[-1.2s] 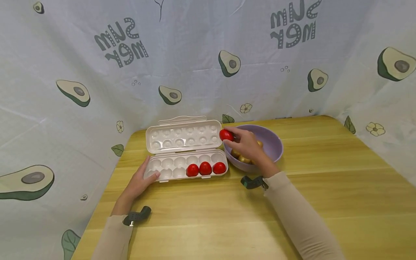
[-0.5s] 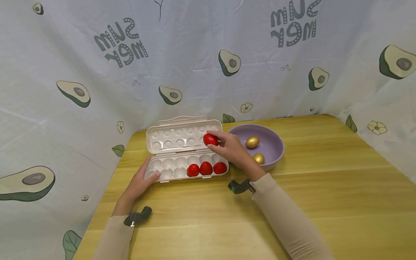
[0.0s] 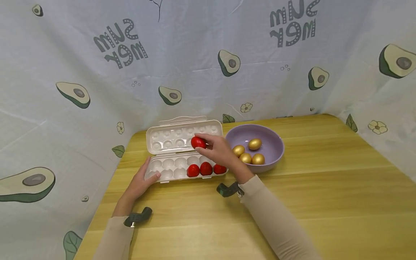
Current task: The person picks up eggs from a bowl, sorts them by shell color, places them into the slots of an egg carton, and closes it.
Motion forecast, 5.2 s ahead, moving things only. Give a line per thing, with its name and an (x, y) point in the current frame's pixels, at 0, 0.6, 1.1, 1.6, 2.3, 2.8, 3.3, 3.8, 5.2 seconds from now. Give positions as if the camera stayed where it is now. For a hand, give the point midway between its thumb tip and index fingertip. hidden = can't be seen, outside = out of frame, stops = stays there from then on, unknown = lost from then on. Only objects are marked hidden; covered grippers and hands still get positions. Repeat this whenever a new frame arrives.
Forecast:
red egg: (198, 143) (187, 148) (181, 151) (180, 156) (181, 160) (179, 165) (179, 169) stops
right hand: (202, 142) (191, 147) (184, 150) (184, 155) (184, 160) (182, 165) (181, 170) stops

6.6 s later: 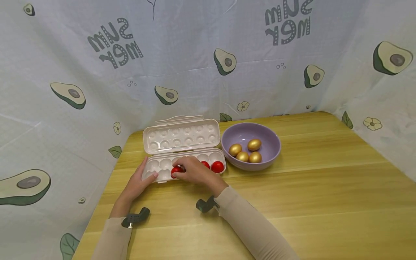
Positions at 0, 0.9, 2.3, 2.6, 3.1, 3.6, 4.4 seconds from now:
right hand: (179, 172) (186, 158) (236, 140) (237, 143) (238, 149) (237, 151) (235, 147)

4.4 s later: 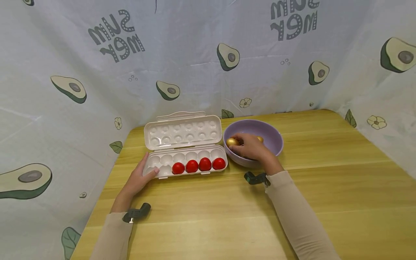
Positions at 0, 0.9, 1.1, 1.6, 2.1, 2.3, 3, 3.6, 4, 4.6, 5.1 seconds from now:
gold egg: (232, 142) (232, 136) (232, 133) (229, 133) (222, 135) (221, 136) (217, 140) (215, 145) (216, 149) stops
right hand: (237, 145) (238, 136) (238, 134) (235, 132) (228, 135) (227, 136) (222, 140) (221, 145) (221, 150) stops

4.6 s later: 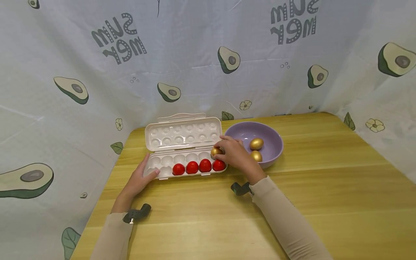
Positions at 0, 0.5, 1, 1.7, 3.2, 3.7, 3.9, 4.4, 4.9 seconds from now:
right hand: (221, 154) (222, 154) (222, 153) (223, 147) (258, 140) (262, 141) stops

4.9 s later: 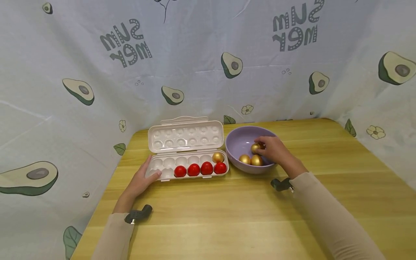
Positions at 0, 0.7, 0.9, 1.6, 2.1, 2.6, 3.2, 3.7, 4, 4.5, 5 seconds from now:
gold egg: (256, 149) (254, 150) (254, 149) (254, 149) (255, 150) (254, 150) (254, 148) (253, 145) (253, 144) (250, 141) (241, 139)
right hand: (263, 147) (263, 150) (263, 150) (264, 150) (262, 150) (263, 151) (263, 149) (263, 146) (263, 144) (260, 142) (250, 140)

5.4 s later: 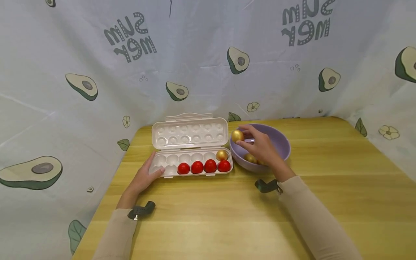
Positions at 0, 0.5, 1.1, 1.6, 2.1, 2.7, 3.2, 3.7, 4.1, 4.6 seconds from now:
gold egg: (237, 136) (228, 137) (220, 139) (213, 142) (209, 145) (209, 149) (209, 151) (209, 151) (210, 151) (209, 154)
right hand: (246, 135) (236, 137) (227, 139) (220, 143) (215, 145) (214, 149) (215, 151) stops

